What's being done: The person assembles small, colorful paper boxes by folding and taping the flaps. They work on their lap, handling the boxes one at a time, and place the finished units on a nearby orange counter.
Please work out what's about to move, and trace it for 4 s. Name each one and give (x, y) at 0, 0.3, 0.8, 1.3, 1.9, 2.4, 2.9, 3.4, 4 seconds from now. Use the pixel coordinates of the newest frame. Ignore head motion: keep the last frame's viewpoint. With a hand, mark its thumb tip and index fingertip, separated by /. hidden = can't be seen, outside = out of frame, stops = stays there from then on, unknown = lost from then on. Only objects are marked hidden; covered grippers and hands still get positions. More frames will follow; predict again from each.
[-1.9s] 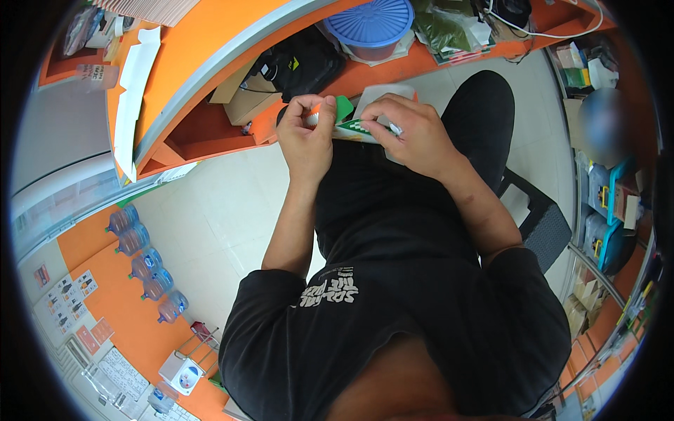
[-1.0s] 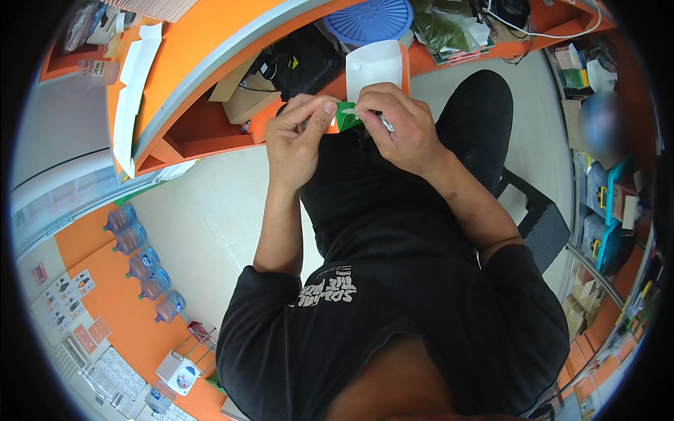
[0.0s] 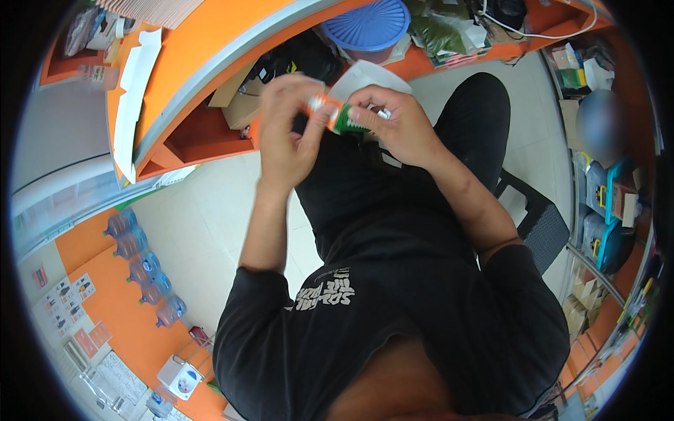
colorful paper box: (356, 97) (367, 108) (374, 149) (387, 140) (356, 132) (261, 75) hidden hidden outside
left hand: (323, 104)/(311, 85) (310, 109)/(315, 101) (299, 89)/(312, 88) (323, 70)/(343, 82) (287, 96)/(311, 111) (177, 75)/(212, 27) unknown
right hand: (350, 115)/(346, 107) (330, 119)/(321, 111) (333, 80)/(344, 82) (375, 62)/(381, 86) (394, 88)/(364, 107) (375, 50)/(329, 57) unknown

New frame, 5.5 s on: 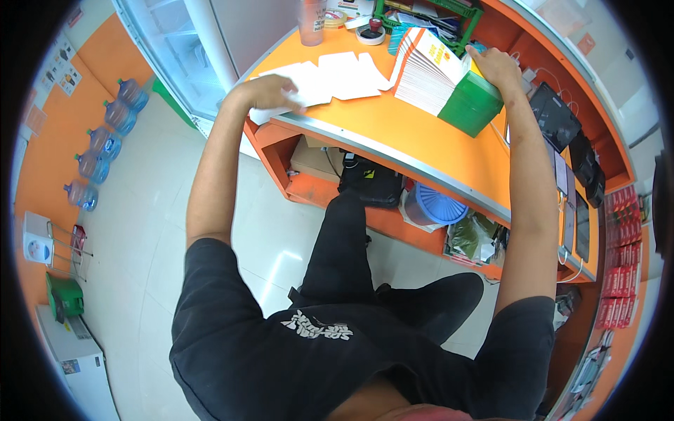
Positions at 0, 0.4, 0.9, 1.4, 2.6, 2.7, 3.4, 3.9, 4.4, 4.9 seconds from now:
colorful paper box: (318, 82) (310, 87) (299, 89) (288, 99) (432, 285) (434, 290) (442, 294) (449, 248) (454, 248) (448, 249)
small white glue tube: hidden hidden hidden hidden (426, 267) (425, 271) (438, 284) (426, 276) (441, 276) (437, 274)
left hand: (300, 111)/(292, 92) (287, 93)/(284, 92) (279, 115)/(284, 106) (281, 92)/(278, 100) (412, 259)/(408, 249) (415, 265)/(411, 254) (413, 272)/(413, 264) (418, 241)/(417, 233) (423, 251)/(426, 243) (421, 253)/(422, 244)
right hand: (468, 48)/(483, 61) (486, 23)/(489, 30) (315, 100)/(320, 93) (298, 98)/(301, 93) (429, 273)/(432, 270) (429, 275)/(433, 273) (424, 273)/(432, 272) (413, 261)/(427, 259) (432, 259)/(435, 255) (430, 260)/(429, 254)

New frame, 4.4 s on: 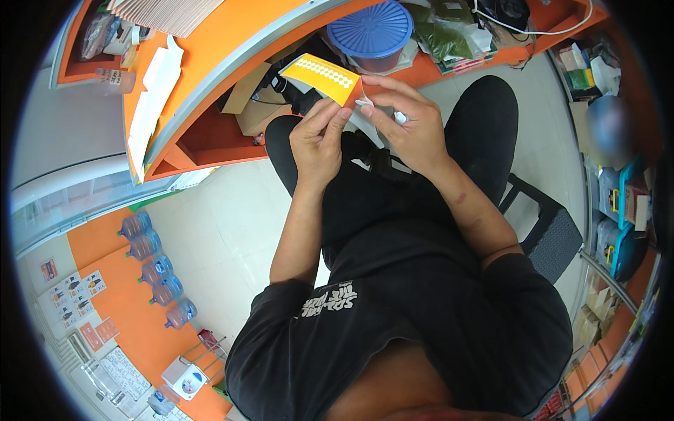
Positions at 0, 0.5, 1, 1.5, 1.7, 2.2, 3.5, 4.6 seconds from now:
colorful paper box: (331, 86) (327, 94) (317, 87) (339, 92) (341, 88) (352, 54) (367, 108) (354, 88)
small white glue tube: (400, 117) (393, 119) (381, 124) hidden hidden hidden (421, 113) (413, 107)
left hand: (351, 109)/(349, 97) (352, 113)/(348, 102) (339, 101)/(333, 89) (377, 122)/(367, 95) (380, 122)/(367, 93) (373, 88)/(368, 67) (383, 106)/(385, 101) (372, 106)/(374, 98)
right hand: (366, 109)/(367, 100) (364, 113)/(360, 107) (350, 125)/(354, 109) (379, 90)/(380, 97) (385, 84)/(383, 90) (394, 72)/(394, 78) (397, 101)/(402, 102) (387, 103)/(393, 96)

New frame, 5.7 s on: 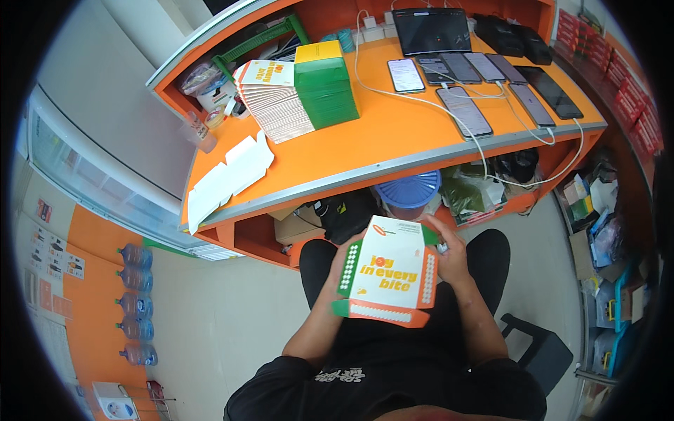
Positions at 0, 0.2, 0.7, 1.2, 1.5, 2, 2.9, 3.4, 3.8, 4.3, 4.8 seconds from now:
colorful paper box: (390, 269) (408, 270) (347, 234) (354, 238) (355, 262) (353, 263) (384, 243) (363, 242) (348, 244) (350, 254) (360, 256)
small white glue tube: (442, 247) (434, 249) (412, 253) (429, 243) (421, 253) (419, 257) hidden hidden hidden (387, 234) (400, 242)
left hand: (364, 234)/(390, 235) (368, 250)/(392, 243) (391, 240)/(385, 229) (384, 240)/(380, 234) (385, 258)/(383, 247) (380, 256)/(378, 238) (399, 258)/(397, 250) (357, 229)/(361, 223) (359, 239)/(361, 232) (360, 237)/(360, 228) (374, 239)/(374, 229)
right hand: (419, 247)/(428, 215) (410, 244)/(416, 217) (405, 249)/(409, 233) (410, 236)/(412, 230) (401, 246)/(403, 240) (399, 252)/(396, 241) (392, 233)/(392, 225) (374, 233)/(372, 227) (361, 232)/(361, 228) (366, 234)/(364, 231) (381, 234)/(377, 232)

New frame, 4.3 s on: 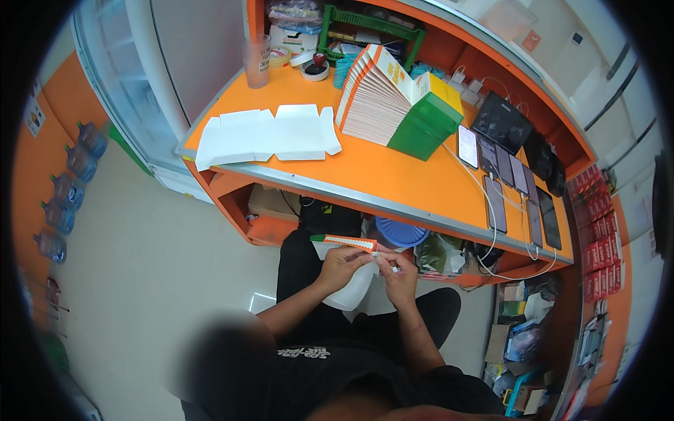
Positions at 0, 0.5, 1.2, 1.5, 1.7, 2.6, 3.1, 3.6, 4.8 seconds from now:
colorful paper box: (353, 269) (364, 276) (404, 295) (404, 289) (399, 290) (386, 318) (361, 271) (361, 267) (374, 248)
small white glue tube: (396, 268) (404, 279) (435, 307) (432, 311) (432, 307) (403, 291) (384, 281) (375, 281) (385, 275)
left hand: (370, 258)/(372, 250) (384, 268)/(385, 258) (414, 285)/(411, 281) (415, 289)/(415, 283) (411, 288)/(412, 286) (393, 324)/(398, 308) (352, 254)/(345, 256) (354, 261)/(351, 259) (365, 263)/(368, 261)
right hand: (378, 259)/(375, 255) (393, 267)/(389, 262) (429, 294)/(424, 287) (427, 296)/(424, 289) (422, 294)/(421, 287) (371, 278)/(369, 269) (366, 280)/(366, 274) (363, 273)/(365, 269) (372, 268)/(376, 265)

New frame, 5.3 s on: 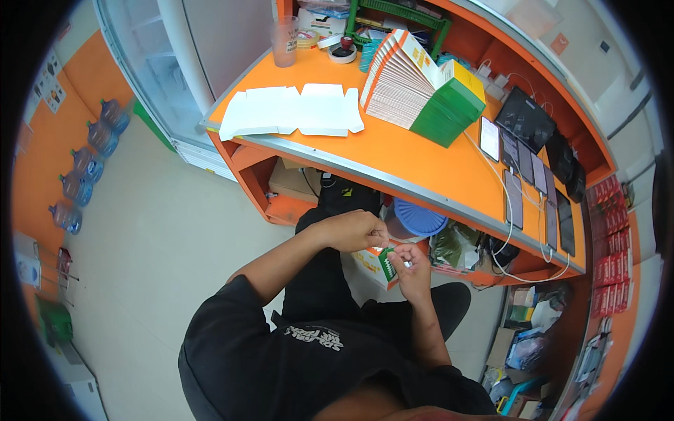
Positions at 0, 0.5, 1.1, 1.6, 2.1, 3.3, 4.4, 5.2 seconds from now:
colorful paper box: (377, 263) (377, 266) (388, 279) (479, 177) (462, 128) (482, 57) (444, 100) (450, 115)
small white glue tube: (406, 263) (406, 268) (421, 292) (504, 232) hidden hidden hidden hidden
left hand: (383, 245)/(382, 247) (389, 252)/(390, 247) (384, 277)/(382, 273) (480, 195)/(474, 195) (463, 135)/(468, 162) (441, 46)/(432, 55) (457, 23)/(452, 59) (424, 12)/(436, 43)
right hand: (387, 256)/(390, 253) (392, 256)/(392, 254) (396, 283)/(399, 276) (475, 220)/(484, 213) (490, 133)/(491, 124) (505, 67)/(508, 69) (493, 79)/(484, 99) (485, 171)/(439, 166)

